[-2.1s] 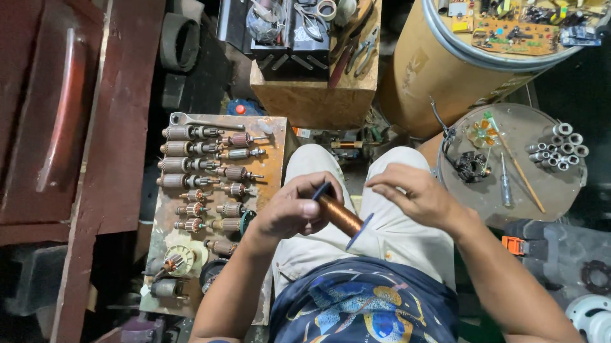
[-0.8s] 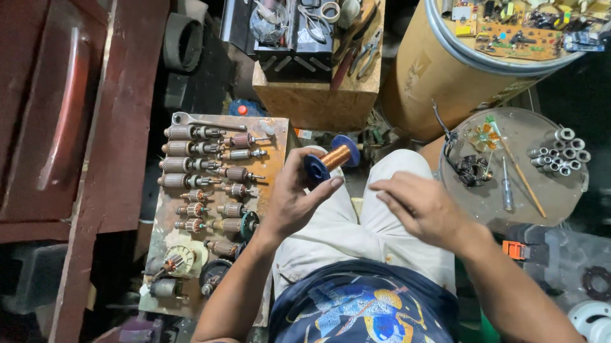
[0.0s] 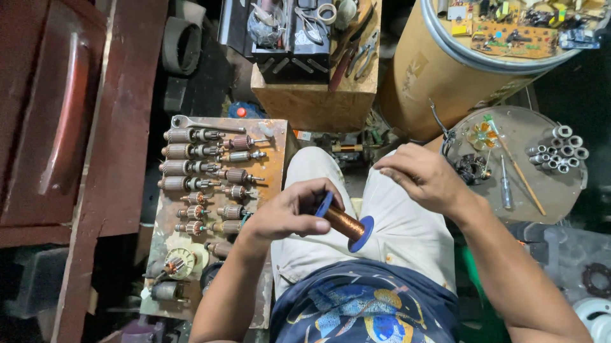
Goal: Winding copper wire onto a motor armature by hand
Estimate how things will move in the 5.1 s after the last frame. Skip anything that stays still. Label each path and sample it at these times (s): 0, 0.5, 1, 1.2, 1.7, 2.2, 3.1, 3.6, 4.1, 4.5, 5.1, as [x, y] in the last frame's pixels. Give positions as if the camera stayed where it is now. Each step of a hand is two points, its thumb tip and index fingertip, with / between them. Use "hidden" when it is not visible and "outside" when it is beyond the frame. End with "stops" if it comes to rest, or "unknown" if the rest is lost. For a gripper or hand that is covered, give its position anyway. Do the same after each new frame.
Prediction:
blue spool of copper wire: [344, 222] [338, 216] [333, 213] [333, 169] [334, 167] [339, 165] [344, 171] [358, 191] [383, 171] [402, 195] [390, 174]
left hand: [330, 226]/[341, 205] [317, 217]/[334, 198] [307, 212]/[334, 199] [337, 192]/[325, 165] [340, 189]/[326, 161] [344, 190]/[330, 160] [339, 190]/[334, 166] [347, 206]/[348, 179] [394, 232]/[394, 175] [359, 196]/[356, 198] [358, 196]/[356, 201]
right hand: [382, 169]/[373, 165] [380, 173]/[370, 171] [377, 175]/[367, 171] [391, 174]/[386, 171] [381, 181]/[380, 177] [378, 179]/[378, 175] [372, 201]/[366, 183] [376, 216]/[369, 167] [399, 191]/[391, 154] [429, 212]/[407, 177] [404, 200]/[402, 163]

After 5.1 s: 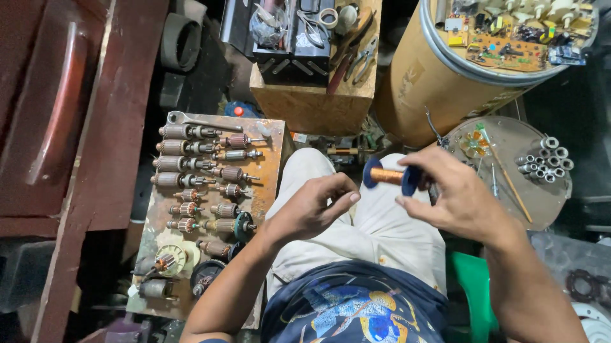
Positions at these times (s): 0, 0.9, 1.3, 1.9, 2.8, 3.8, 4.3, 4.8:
blue spool of copper wire: [389, 176] [394, 186] [395, 188] [385, 226] [427, 229] [383, 175] [387, 180] [349, 182]
left hand: [356, 196]/[354, 201] [363, 206]/[358, 211] [364, 207]/[359, 211] [358, 204]/[354, 209] [346, 165]/[337, 174] [361, 198]/[359, 205] [374, 215]/[357, 143] [328, 191]/[333, 160]
right hand: [401, 202]/[400, 165] [410, 216]/[412, 174] [415, 218]/[414, 176] [402, 242]/[385, 213] [449, 246]/[420, 211] [395, 207]/[393, 173] [408, 199]/[399, 154] [366, 208]/[357, 213]

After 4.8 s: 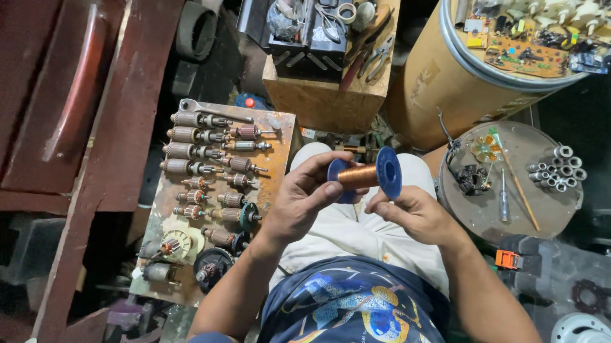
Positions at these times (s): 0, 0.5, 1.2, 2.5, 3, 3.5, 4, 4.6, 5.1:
blue spool of copper wire: [361, 177] [351, 196] [358, 164] [370, 179] [354, 172] [371, 235] [358, 198] [370, 212] [366, 220]
left hand: [340, 185]/[346, 155] [333, 194]/[349, 172] [352, 189]/[341, 149] [357, 204]/[353, 163] [338, 180]/[349, 157] [351, 227]/[375, 203] [352, 217]/[354, 186] [353, 216]/[370, 188] [349, 216]/[368, 192]
right hand: [376, 205]/[365, 210] [373, 210]/[366, 211] [382, 200]/[368, 196] [388, 195]/[376, 193] [383, 198]/[372, 198] [393, 189]/[380, 188] [390, 198]/[387, 200] [389, 196]/[375, 194] [393, 194]/[382, 196]

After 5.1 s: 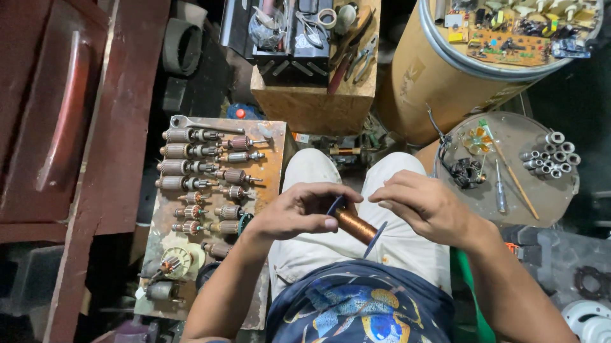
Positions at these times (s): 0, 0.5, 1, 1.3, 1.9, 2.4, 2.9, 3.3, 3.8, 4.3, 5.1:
blue spool of copper wire: [356, 226] [344, 186] [345, 169] [344, 191] [334, 168] [345, 171] [344, 173] [353, 199] [352, 198] [367, 201] [389, 244]
left hand: [339, 223]/[357, 198] [330, 198]/[337, 169] [336, 186]/[329, 156] [345, 211]/[343, 179] [335, 191]/[328, 163] [345, 194]/[335, 167] [339, 194]/[331, 167] [354, 221]/[351, 197] [350, 216]/[348, 192] [347, 210]/[366, 199] [365, 253]/[386, 206]
right hand: [381, 198]/[370, 200] [385, 197]/[372, 197] [383, 186]/[373, 186] [390, 188]/[385, 187] [379, 200]/[373, 194] [377, 199]/[370, 196] [382, 196]/[371, 197] [386, 194]/[384, 185] [383, 202]/[371, 193] [380, 198]/[370, 179] [385, 229]/[376, 231]

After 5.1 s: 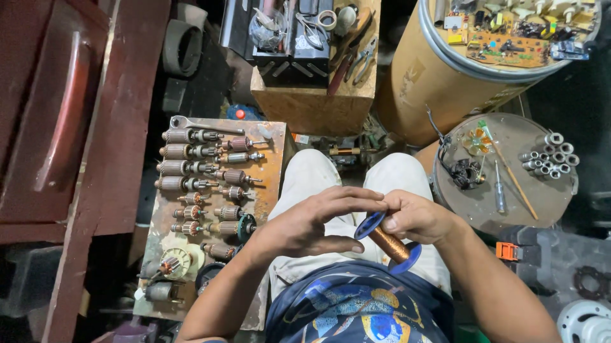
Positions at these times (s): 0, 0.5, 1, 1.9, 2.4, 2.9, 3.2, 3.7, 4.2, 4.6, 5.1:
blue spool of copper wire: [389, 243] [391, 225] [352, 188] [344, 178] [332, 156] [320, 154] [362, 221] [364, 216] [361, 209] [357, 190] [361, 194]
left hand: [365, 252]/[385, 205] [368, 252]/[377, 200] [337, 210]/[341, 163] [336, 189]/[324, 164] [315, 166]/[313, 152] [294, 157]/[312, 146] [350, 222]/[350, 201] [351, 210]/[346, 196] [354, 208]/[346, 191] [351, 201]/[336, 175] [357, 206]/[343, 179]
right hand: [385, 228]/[375, 230] [381, 206]/[371, 227] [385, 214]/[367, 211] [359, 223]/[357, 225] [352, 218]/[344, 214] [355, 214]/[341, 217] [389, 188]/[379, 185] [383, 194]/[379, 193] [379, 213]/[367, 212] [360, 236]/[356, 237] [367, 229]/[365, 231]

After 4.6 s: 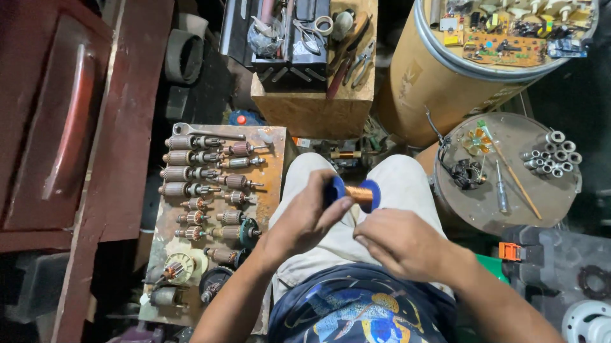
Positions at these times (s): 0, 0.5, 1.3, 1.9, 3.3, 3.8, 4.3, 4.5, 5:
blue spool of copper wire: [356, 194] [361, 198] [356, 223] [346, 182] [361, 214] [365, 225] [363, 233] [346, 186] [340, 183]
left hand: [350, 205]/[335, 180] [356, 210]/[342, 183] [329, 207]/[346, 204] [328, 186]/[327, 175] [333, 208]/[347, 193] [346, 220]/[354, 204] [338, 223]/[354, 211] [333, 188]/[330, 174] [319, 181]/[320, 176]
right hand: [359, 240]/[356, 240] [367, 233]/[364, 235] [373, 215]/[362, 215] [352, 250]/[348, 250] [359, 227]/[359, 224] [371, 199]/[359, 202] [377, 190]/[365, 188] [348, 241]/[353, 244] [350, 248]/[359, 250]

